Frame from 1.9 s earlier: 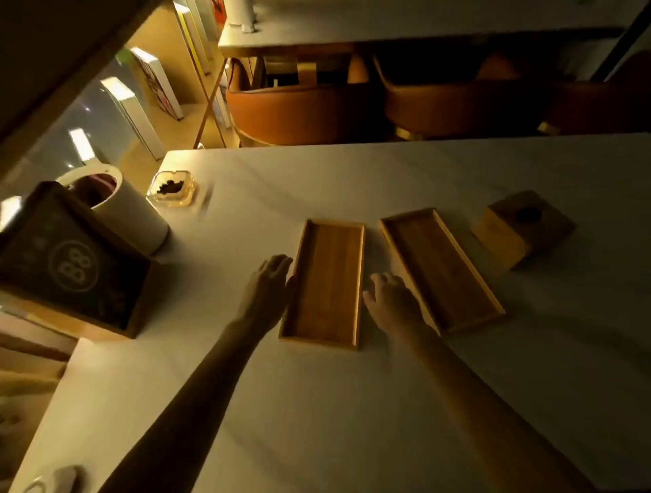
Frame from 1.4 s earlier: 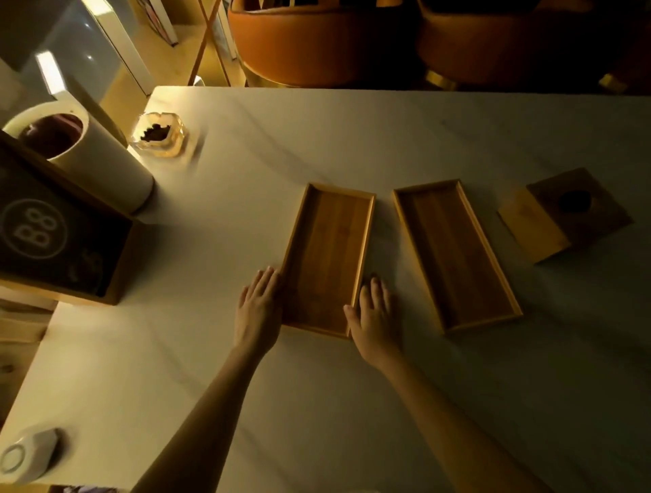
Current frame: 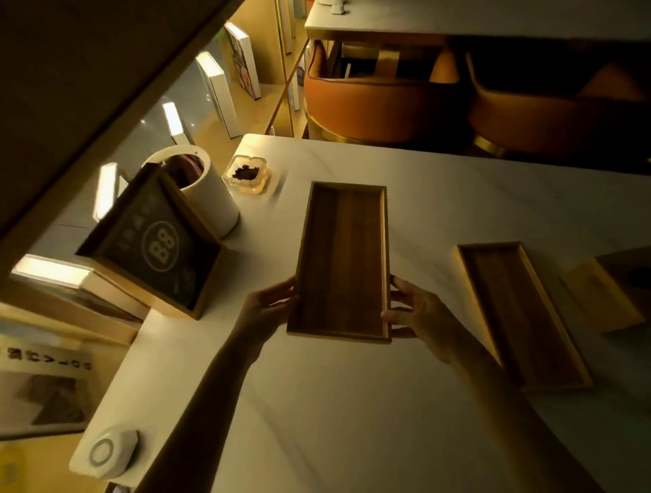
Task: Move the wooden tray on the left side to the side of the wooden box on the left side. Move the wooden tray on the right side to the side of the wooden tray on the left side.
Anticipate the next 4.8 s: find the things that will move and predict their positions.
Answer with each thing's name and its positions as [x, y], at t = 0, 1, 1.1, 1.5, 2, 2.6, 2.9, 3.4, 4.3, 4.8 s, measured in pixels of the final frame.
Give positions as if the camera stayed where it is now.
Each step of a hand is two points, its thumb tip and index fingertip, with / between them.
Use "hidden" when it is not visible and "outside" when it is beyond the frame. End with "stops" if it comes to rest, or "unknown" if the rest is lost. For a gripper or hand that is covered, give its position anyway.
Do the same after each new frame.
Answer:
rectangular wooden tray: [344, 259] [255, 267] [258, 269] [258, 266] stops
left hand: [297, 298]/[298, 276] [214, 303]/[215, 287] [215, 304]/[215, 287] [219, 301]/[215, 284] [230, 299]/[217, 286] [240, 337]/[228, 308] [234, 332]/[216, 304] [236, 330]/[216, 303] [355, 284]/[346, 303] [506, 350]/[480, 310]
right hand: [379, 311]/[383, 277] [281, 304]/[291, 279] [282, 305]/[292, 280] [277, 306]/[292, 281] [277, 301]/[283, 286] [275, 307]/[286, 285] [272, 307]/[284, 285] [272, 303]/[281, 285] [405, 291]/[403, 281] [567, 347]/[581, 322]

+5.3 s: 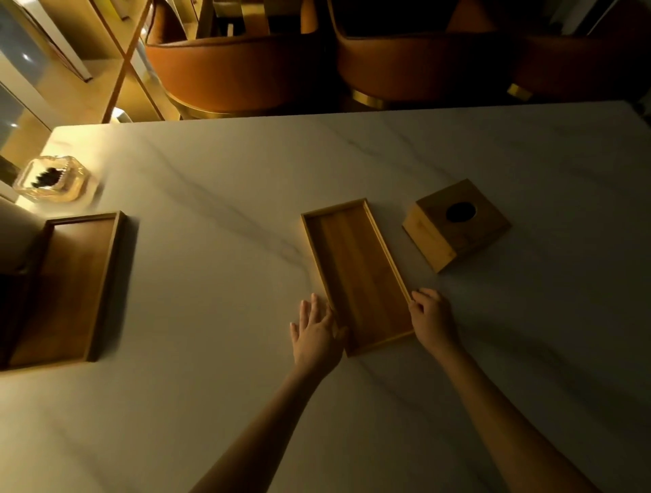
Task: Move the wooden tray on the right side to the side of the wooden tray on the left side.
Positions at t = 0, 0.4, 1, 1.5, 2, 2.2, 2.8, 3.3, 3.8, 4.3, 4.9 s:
rectangular wooden tray: [357, 274] [356, 270] [254, 244] [172, 263] [162, 275] [163, 274] [161, 275] [158, 276] [161, 276] [156, 279] [154, 279]
left hand: [348, 321]/[331, 295] [333, 323]/[319, 292] [202, 313]/[198, 272] [101, 333]/[106, 296] [97, 335]/[103, 304] [100, 333]/[105, 303] [104, 333]/[106, 315] [124, 344]/[115, 324] [78, 368]/[85, 344] [80, 376]/[89, 342] [80, 376]/[84, 339]
right hand: [414, 301]/[414, 290] [409, 301]/[413, 287] [305, 282]/[309, 267] [212, 302]/[224, 287] [200, 308]/[214, 293] [201, 306]/[215, 292] [196, 308]/[210, 293] [195, 313]/[207, 298] [193, 326]/[200, 300] [188, 332]/[195, 305] [186, 331]/[195, 304]

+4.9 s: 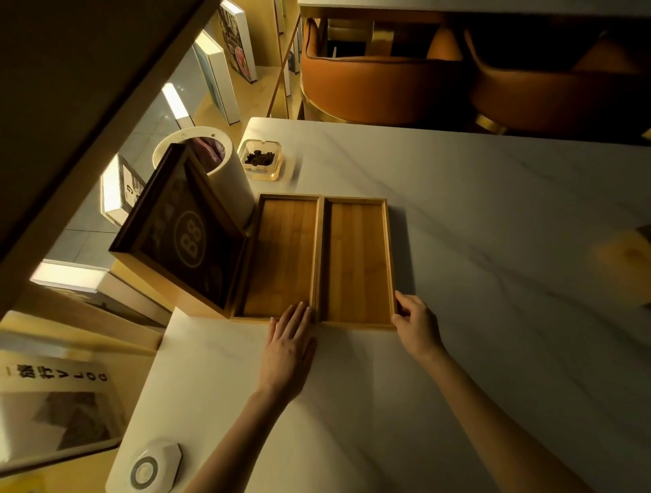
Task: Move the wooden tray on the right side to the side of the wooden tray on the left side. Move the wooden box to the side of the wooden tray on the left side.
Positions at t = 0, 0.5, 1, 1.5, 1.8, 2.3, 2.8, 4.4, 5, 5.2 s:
wooden tissue box with oval hole: [635, 264] [635, 264] [635, 264] [635, 264] [635, 264] [635, 264] [636, 261] [332, 271] [231, 355] [221, 361]
left hand: [317, 335]/[310, 303] [318, 345]/[315, 314] [314, 344]/[314, 312] [408, 288]/[395, 295] [581, 247]/[559, 251] outside/[636, 215] outside/[634, 242] [301, 283]/[291, 255] [179, 376]/[173, 340] [171, 381]/[161, 347]
right hand: [397, 314]/[399, 291] [396, 313]/[398, 289] [392, 311]/[390, 293] [464, 295]/[458, 296] [626, 258]/[607, 259] outside outside [383, 303]/[390, 320] [255, 382]/[267, 378] [233, 396]/[263, 371]

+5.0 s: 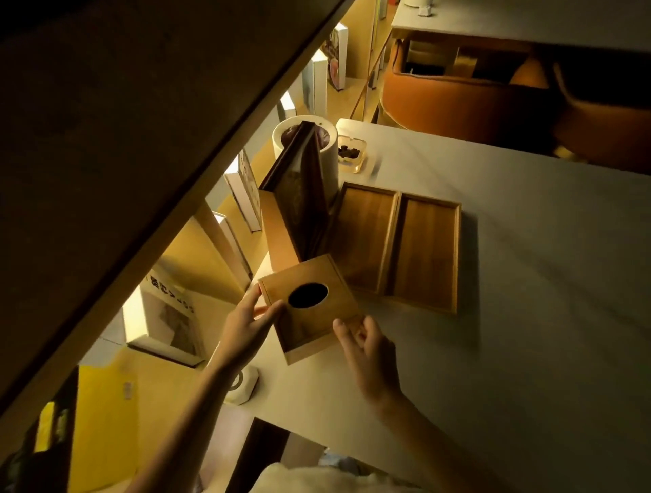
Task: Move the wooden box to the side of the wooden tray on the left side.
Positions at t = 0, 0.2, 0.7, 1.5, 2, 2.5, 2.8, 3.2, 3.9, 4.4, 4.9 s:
wooden tissue box with oval hole: [309, 305] [297, 311] [289, 323] [288, 324] [284, 327] [284, 326] [285, 326] [284, 321] [268, 290] [264, 286] [263, 287]
left hand: [284, 300]/[280, 272] [275, 304]/[266, 279] [266, 317]/[255, 296] [282, 347]/[278, 328] [298, 358]/[282, 335] [305, 357]/[288, 337] [291, 355]/[243, 330] [293, 360]/[249, 326] [274, 315]/[231, 294] [270, 311]/[228, 288] [272, 308]/[230, 286]
right hand: [339, 321]/[344, 325] [321, 327]/[338, 322] [315, 340]/[333, 327] [337, 316]/[325, 301] [325, 301]/[312, 288] [320, 303]/[312, 284] [308, 365]/[320, 312] [307, 373]/[322, 314] [287, 332]/[300, 281] [282, 326]/[292, 278] [285, 315]/[288, 277]

